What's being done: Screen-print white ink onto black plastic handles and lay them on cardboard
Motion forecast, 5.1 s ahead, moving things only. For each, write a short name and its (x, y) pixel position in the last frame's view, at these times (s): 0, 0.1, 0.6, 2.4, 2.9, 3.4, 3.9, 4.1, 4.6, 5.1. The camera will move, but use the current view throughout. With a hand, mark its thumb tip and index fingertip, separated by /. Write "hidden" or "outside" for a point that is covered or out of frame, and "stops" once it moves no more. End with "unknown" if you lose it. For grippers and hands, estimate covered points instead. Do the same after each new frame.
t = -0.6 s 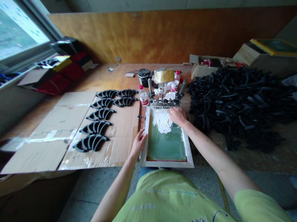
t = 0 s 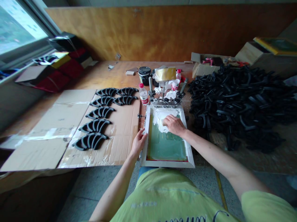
screen printing frame: (167, 136) (167, 136) (173, 121) (170, 134) (167, 136) (167, 136) (174, 116) (176, 107) (170, 103) (170, 103)
small wooden squeegee: (165, 123) (165, 129) (170, 99) (170, 99) (165, 122) (165, 129) (171, 94) stops
black plastic handle: hidden hidden hidden hidden hidden hidden hidden (169, 125) (129, 131) (127, 138)
left hand: (147, 134)/(145, 129) (147, 134)/(145, 129) (134, 111)/(142, 112) (139, 121)/(145, 122) (147, 133)/(145, 128) (148, 133)/(145, 127) (134, 107)/(143, 110) (138, 108)/(144, 108) (134, 133)/(136, 142) (129, 125)/(131, 129)
right hand: (167, 126)/(166, 127) (167, 129)/(165, 130) (189, 98)/(189, 96) unknown

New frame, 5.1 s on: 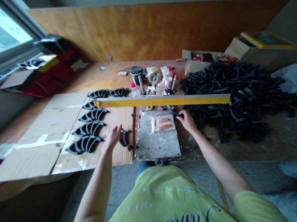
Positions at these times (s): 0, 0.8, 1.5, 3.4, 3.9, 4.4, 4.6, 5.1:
screen printing frame: (161, 101) (161, 134) (162, 134) (158, 104) (164, 103) (162, 132) stops
small wooden squeegee: (160, 90) (160, 90) (157, 124) (159, 94) (159, 94) (159, 94) (159, 94) (155, 125)
black plastic handle: (179, 115) hidden hidden hidden hidden (117, 140) stops
left hand: (122, 125)/(125, 129) (137, 128)/(138, 126) (141, 131)/(140, 128) unknown
right hand: (179, 118)/(179, 116) (177, 106)/(175, 100) (161, 126)/(159, 126) (198, 117)/(202, 109) (164, 125)/(163, 123) (180, 111)/(177, 108) (165, 107)/(162, 98) (161, 126)/(159, 128)

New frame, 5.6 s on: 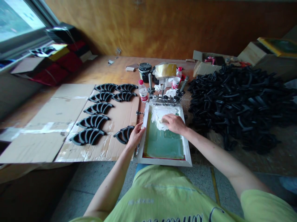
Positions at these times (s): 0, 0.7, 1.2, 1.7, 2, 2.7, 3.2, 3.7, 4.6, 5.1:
screen printing frame: (165, 133) (175, 106) (170, 100) (170, 100) (174, 102) (165, 134) (164, 133) (165, 134) (173, 100) (173, 100)
small wooden squeegee: (164, 121) (168, 91) (168, 91) (168, 91) (168, 91) (168, 91) (165, 125) (165, 124) (174, 94) (174, 94)
black plastic handle: hidden (166, 123) (115, 138) (118, 140) stops
black plastic handle: hidden hidden (197, 129) (184, 119) (163, 123) hidden hidden hidden (154, 127) (111, 145)
left hand: (145, 128)/(144, 123) (141, 108)/(146, 109) (119, 139)/(124, 144) (125, 122)/(126, 127) (132, 96)/(138, 101) (145, 128)/(143, 123) (145, 130)/(144, 125) (145, 129)/(143, 124) (158, 129)/(160, 132) (114, 146)/(120, 151)
right hand: (164, 123)/(161, 121) (171, 124)/(170, 121) (196, 132)/(190, 130) (183, 123)/(184, 122) (167, 126)/(161, 123) (176, 108)/(175, 99) (169, 126)/(166, 127) (164, 125)/(162, 123) (162, 132)/(161, 131) (198, 135)/(197, 133)

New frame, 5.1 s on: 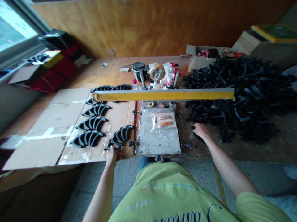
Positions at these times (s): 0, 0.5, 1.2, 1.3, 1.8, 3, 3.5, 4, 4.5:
screen printing frame: (161, 96) (161, 96) (161, 125) (160, 129) (160, 129) (166, 105) (168, 95) stops
small wooden squeegee: (161, 87) (161, 87) (161, 87) (161, 87) (154, 112) (159, 88) stops
black plastic handle: (197, 131) (160, 121) hidden hidden hidden (158, 119) (149, 124) (149, 130) (123, 135)
left hand: (112, 146)/(119, 150) (119, 109)/(125, 114) (129, 114)/(137, 115) (134, 122)/(138, 119) (140, 130)/(140, 125) (121, 98)/(133, 101) (154, 128)/(156, 129) (149, 134)/(152, 130) (127, 139)/(131, 132)
right hand: (194, 129)/(194, 127) (165, 122)/(161, 120) (180, 111)/(177, 108) (178, 106)/(176, 100) (160, 115)/(159, 115) unknown

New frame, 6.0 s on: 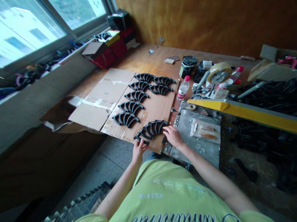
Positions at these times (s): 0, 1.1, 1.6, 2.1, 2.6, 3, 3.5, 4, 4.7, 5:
black plastic handle: (163, 126) (163, 122) (163, 123) (165, 120) (163, 119) (168, 103) (167, 100) (164, 105) stops
black plastic handle: (158, 127) (158, 127) (157, 123) (160, 121) (158, 120) (163, 103) (163, 99) (160, 103) stops
black plastic handle: (153, 129) (153, 129) (153, 129) (153, 129) (154, 121) (159, 104) (159, 99) (157, 102) stops
black plastic handle: (148, 131) (148, 131) (147, 126) (145, 125) (149, 121) (155, 104) (155, 98) (153, 101) stops
black plastic handle: (142, 134) (141, 130) (141, 128) (140, 127) (144, 123) (150, 106) (150, 98) (149, 100) stops
black plastic handle: (141, 139) (135, 133) (136, 132) (136, 132) (136, 132) (136, 132) (136, 132) (137, 131) (162, 127) (163, 124)
black plastic handle: (246, 170) (246, 170) (246, 170) (246, 170) (246, 170) (246, 170) hidden hidden (254, 162) (242, 145)
left hand: (145, 138)/(144, 140) (146, 135)/(145, 132) (151, 132)/(149, 128) (149, 129)/(147, 127) (153, 126)/(151, 125) (158, 109)/(156, 108) (156, 106)/(156, 102) (145, 135)/(144, 137) (159, 132)/(158, 132) (159, 129)/(159, 128)
right hand: (164, 131)/(162, 129) (159, 127)/(160, 125) (157, 128)/(158, 126) (160, 128)/(161, 125) (158, 127)/(159, 124) (162, 110)/(164, 108) (160, 106)/(162, 102) unknown

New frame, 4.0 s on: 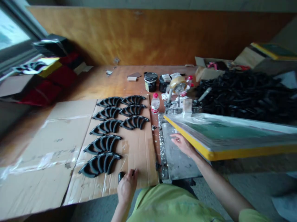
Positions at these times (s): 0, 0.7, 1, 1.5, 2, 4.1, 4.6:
screen printing frame: (220, 132) (220, 132) (220, 132) (220, 132) (212, 127) (212, 117) (194, 121)
black plastic handle: (122, 177) (148, 154) (148, 150) (156, 152) hidden hidden (149, 153)
black plastic handle: hidden (230, 146) (219, 141) (194, 140) (196, 141) (210, 146) (179, 147)
left hand: (135, 172)/(133, 174) (148, 160)/(147, 160) (148, 157)/(147, 155) (155, 151)/(153, 146) (177, 128)/(178, 127) (172, 126)/(176, 124) (178, 150)/(177, 153)

